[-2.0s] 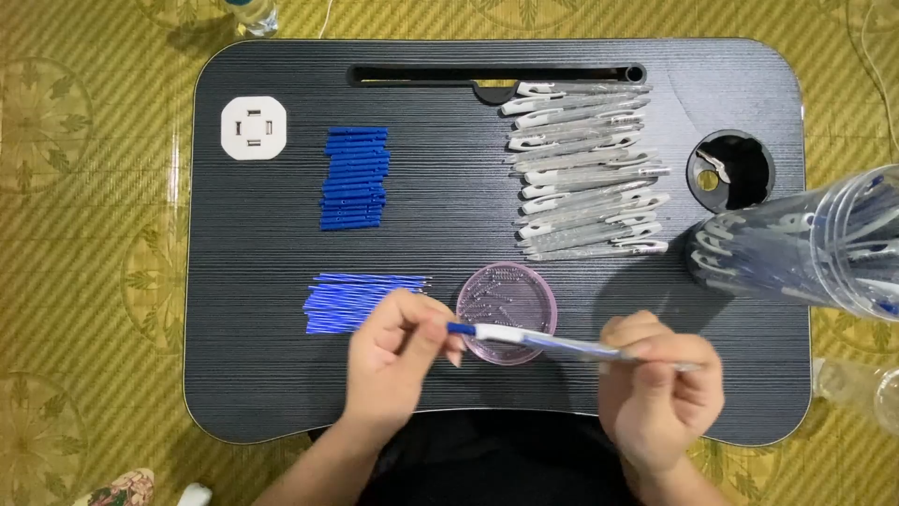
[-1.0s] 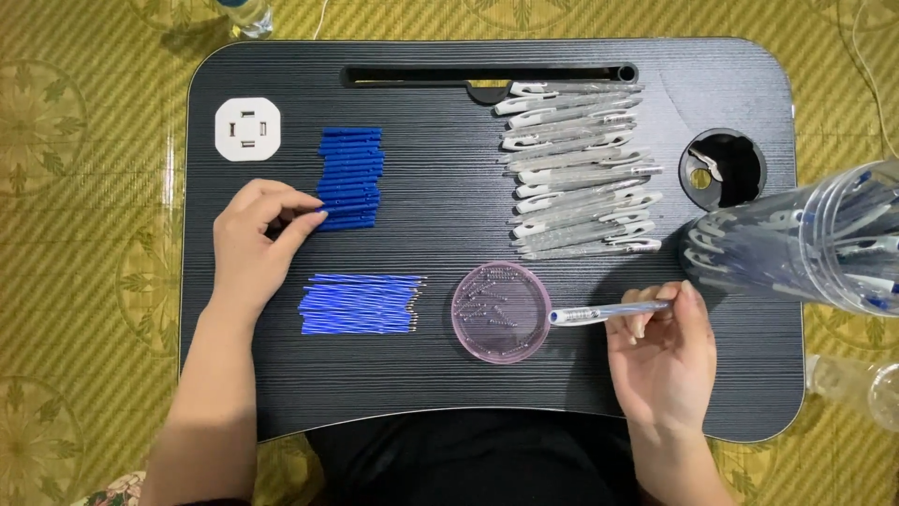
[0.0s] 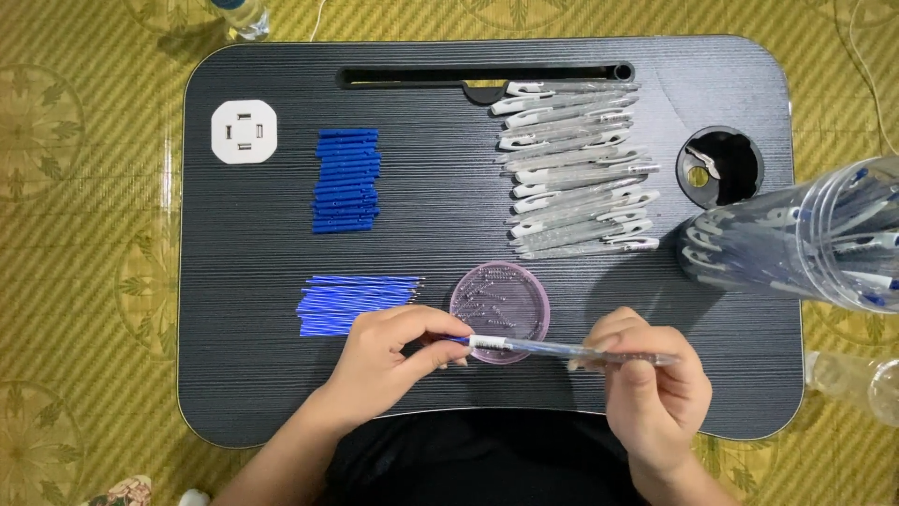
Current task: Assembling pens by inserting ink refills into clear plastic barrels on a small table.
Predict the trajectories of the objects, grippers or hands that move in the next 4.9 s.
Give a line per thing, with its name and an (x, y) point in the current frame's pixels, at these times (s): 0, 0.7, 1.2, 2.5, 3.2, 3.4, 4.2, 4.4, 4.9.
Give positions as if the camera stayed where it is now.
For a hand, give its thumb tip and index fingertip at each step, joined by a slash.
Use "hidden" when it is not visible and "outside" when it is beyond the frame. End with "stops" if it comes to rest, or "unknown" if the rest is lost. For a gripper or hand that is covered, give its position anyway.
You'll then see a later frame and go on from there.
clear pen barrel with white clip: (573, 351) (599, 328) (604, 276) (608, 262) stops
blue striped ink refill: (534, 347) (368, 279) (369, 273) (373, 287) hidden hidden hidden hidden hidden
clear pen barrel with white clip: hidden hidden hidden hidden hidden hidden (521, 392) (591, 351) (618, 306)
blue pen plunger: hidden hidden hidden hidden hidden hidden (458, 343) (449, 337) (359, 248)
blue striped ink refill: hidden hidden hidden hidden hidden hidden (530, 399) (584, 351) (540, 311)
left hand: (461, 355)/(468, 335) (339, 293)/(341, 282) (355, 290)/(362, 274) (359, 294)/(359, 279) (364, 290)/(376, 274) (424, 330)/(425, 302) (441, 325)/(449, 338) (409, 326)/(409, 331) (340, 264)/(337, 250)
right hand: (631, 365)/(613, 349) (639, 336)/(627, 326) (602, 290)/(577, 261) (811, 253)/(824, 260) unknown

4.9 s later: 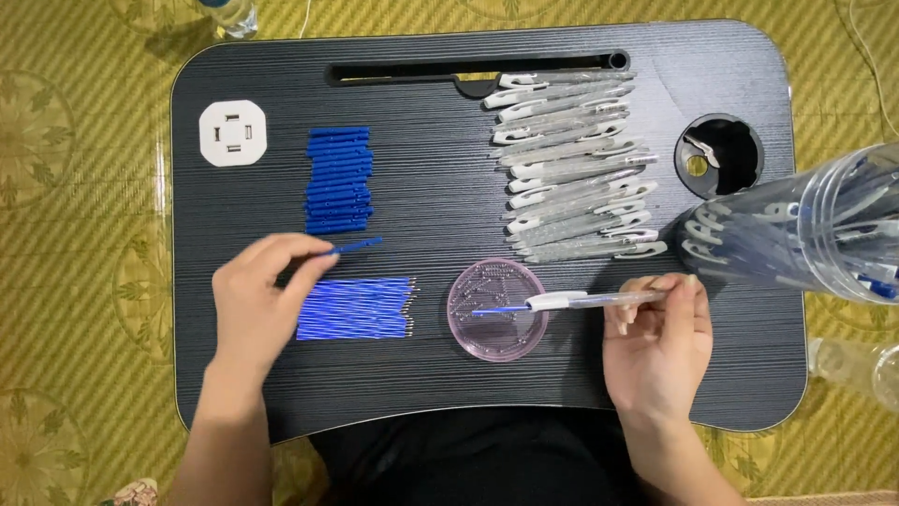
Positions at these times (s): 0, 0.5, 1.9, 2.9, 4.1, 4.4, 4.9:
clear pen barrel with white clip: (611, 298) (609, 300) (585, 326) (695, 324) (610, 252) (592, 241) (592, 241)
blue striped ink refill: (534, 305) (532, 309) (503, 331) (349, 255) (356, 270) stops
left hand: (330, 263)/(327, 248) (316, 245)/(311, 230) (434, 339)/(435, 328) (285, 271)/(288, 261) (291, 282)/(297, 273) (283, 276)/(284, 260) (362, 279)/(358, 266)
right hand: (687, 282)/(666, 292) (685, 282)/(661, 292) (679, 319)/(654, 318) (717, 350)/(747, 331) (658, 253)/(673, 244) (645, 250)/(678, 209) (590, 264)/(587, 245)

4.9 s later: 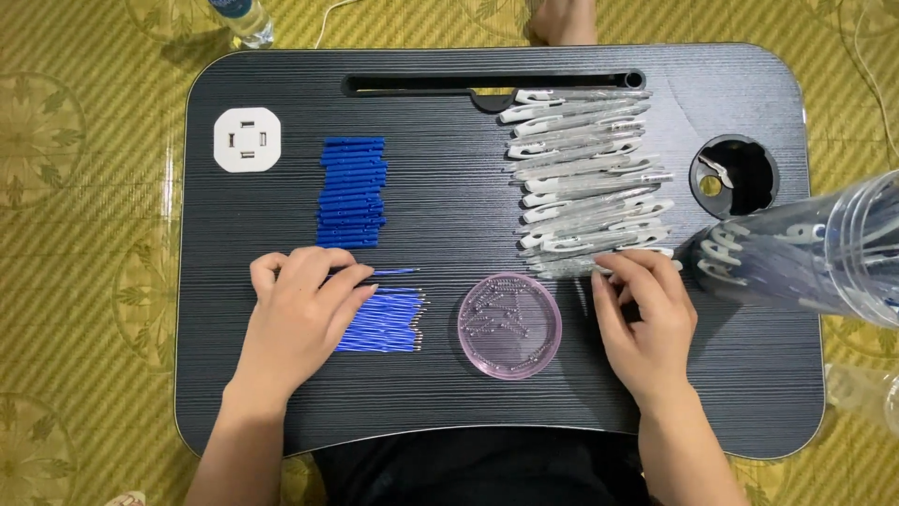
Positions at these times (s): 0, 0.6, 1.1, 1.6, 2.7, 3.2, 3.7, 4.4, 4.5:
blue striped ink refill: (368, 273) (370, 295) hidden hidden hidden hidden hidden hidden hidden
clear pen barrel with white clip: hidden hidden hidden hidden (576, 365) (651, 325) (645, 330) stops
blue pen plunger: hidden hidden hidden hidden (472, 364) (380, 332) (353, 248) (351, 234) (353, 235)
blue striped ink refill: hidden hidden hidden hidden (585, 363) (500, 326) (498, 331) stops
left hand: (373, 285)/(369, 272) (347, 292)/(347, 287) (343, 295)/(339, 293) (406, 359)/(407, 344) (461, 368)/(460, 365) (333, 344)/(327, 333) (323, 270)/(321, 256) (314, 247)/(314, 233) (317, 254)/(318, 238)
right hand: (599, 274)/(596, 255) (883, 355)/(861, 354) (796, 276)/(821, 268) unknown

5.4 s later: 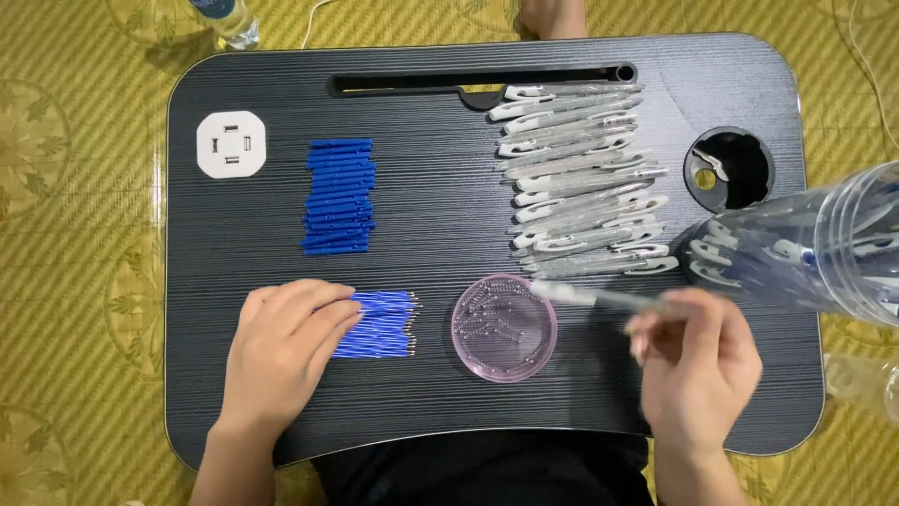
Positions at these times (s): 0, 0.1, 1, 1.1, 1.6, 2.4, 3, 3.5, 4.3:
clear pen barrel with white clip: (618, 301) (618, 277) (584, 256) stops
bunch of blue striped ink refills: (365, 326) (365, 326) (364, 326) (364, 327) (363, 332) (370, 340) (366, 341) stops
round pink dish of springs: (504, 327) (504, 327) (504, 327) (504, 327) (504, 327) (496, 324) (461, 336) (468, 342) (477, 345)
left hand: (356, 323)/(358, 307) (356, 319)/(358, 304) (377, 317)/(375, 293) (380, 320)/(378, 297) (391, 365)/(377, 310) (390, 363)/(382, 325) (388, 359)/(381, 330) (384, 360)/(379, 342) (386, 372)/(378, 329)
right hand: (704, 306)/(675, 303) (719, 287)/(666, 277) (697, 299)/(669, 258) (696, 302)/(670, 258) (629, 336)/(617, 284) (497, 402)/(523, 349) (472, 396)/(504, 362) (480, 405)/(515, 372) (542, 342)/(553, 308)

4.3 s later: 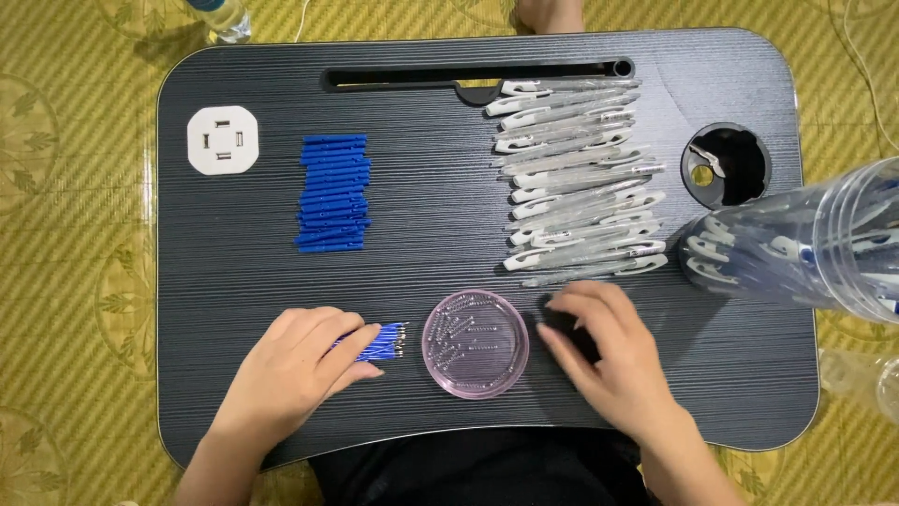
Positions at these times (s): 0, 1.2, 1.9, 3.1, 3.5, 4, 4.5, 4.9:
clear pen barrel with white clip: hidden hidden hidden hidden (577, 393) (610, 342) (594, 341) (611, 287)
blue pen plunger: hidden hidden hidden hidden (458, 399) (381, 363) (323, 332) (314, 339)
blue striped ink refill: hidden hidden hidden hidden (599, 394) (480, 355) (430, 320) (430, 325)
left hand: (383, 372)/(375, 328) (385, 403)/(377, 337) (385, 404)/(377, 343) (467, 470)/(466, 417) (463, 403)/(448, 397) (337, 367)/(333, 359) (283, 352)/(271, 339) (276, 357)/(262, 347)
right hand: (540, 341)/(551, 306) outside/(847, 289) (798, 268)/(825, 273) unknown

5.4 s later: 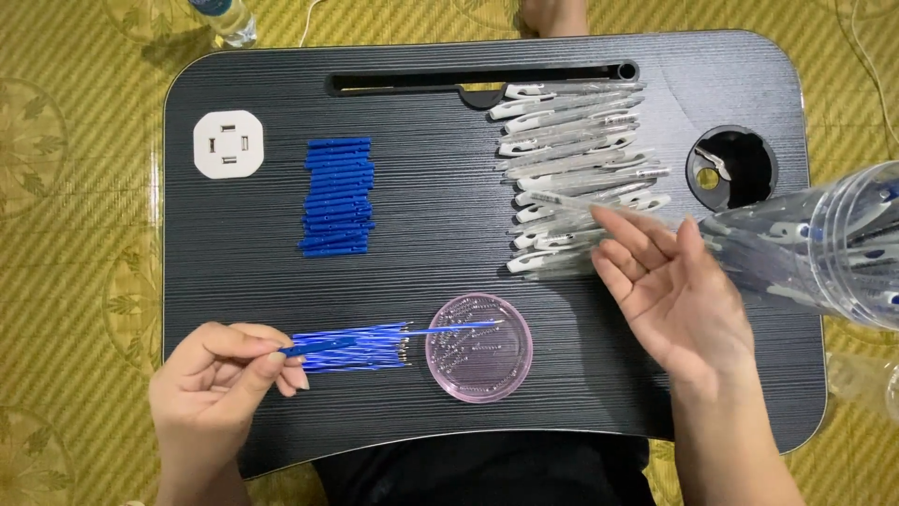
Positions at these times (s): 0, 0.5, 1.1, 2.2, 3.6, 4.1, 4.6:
blue pen plunger: (319, 346) (353, 350) (338, 271) (343, 259) stops
blue striped ink refill: (430, 330) (452, 346) (422, 388) (354, 370) hidden hidden hidden
left hand: (280, 363)/(265, 354) (308, 365)/(299, 353) (313, 285)/(310, 271) (260, 311)/(292, 288) (258, 306)/(289, 282) (255, 305)/(285, 281) (248, 307)/(277, 283)
right hand: (694, 222)/(625, 213) (503, 378)/(489, 338) (465, 396)/(464, 381) (364, 445)/(351, 412) (464, 414)/(456, 324) (472, 399)/(457, 310) (825, 291)/(860, 243)

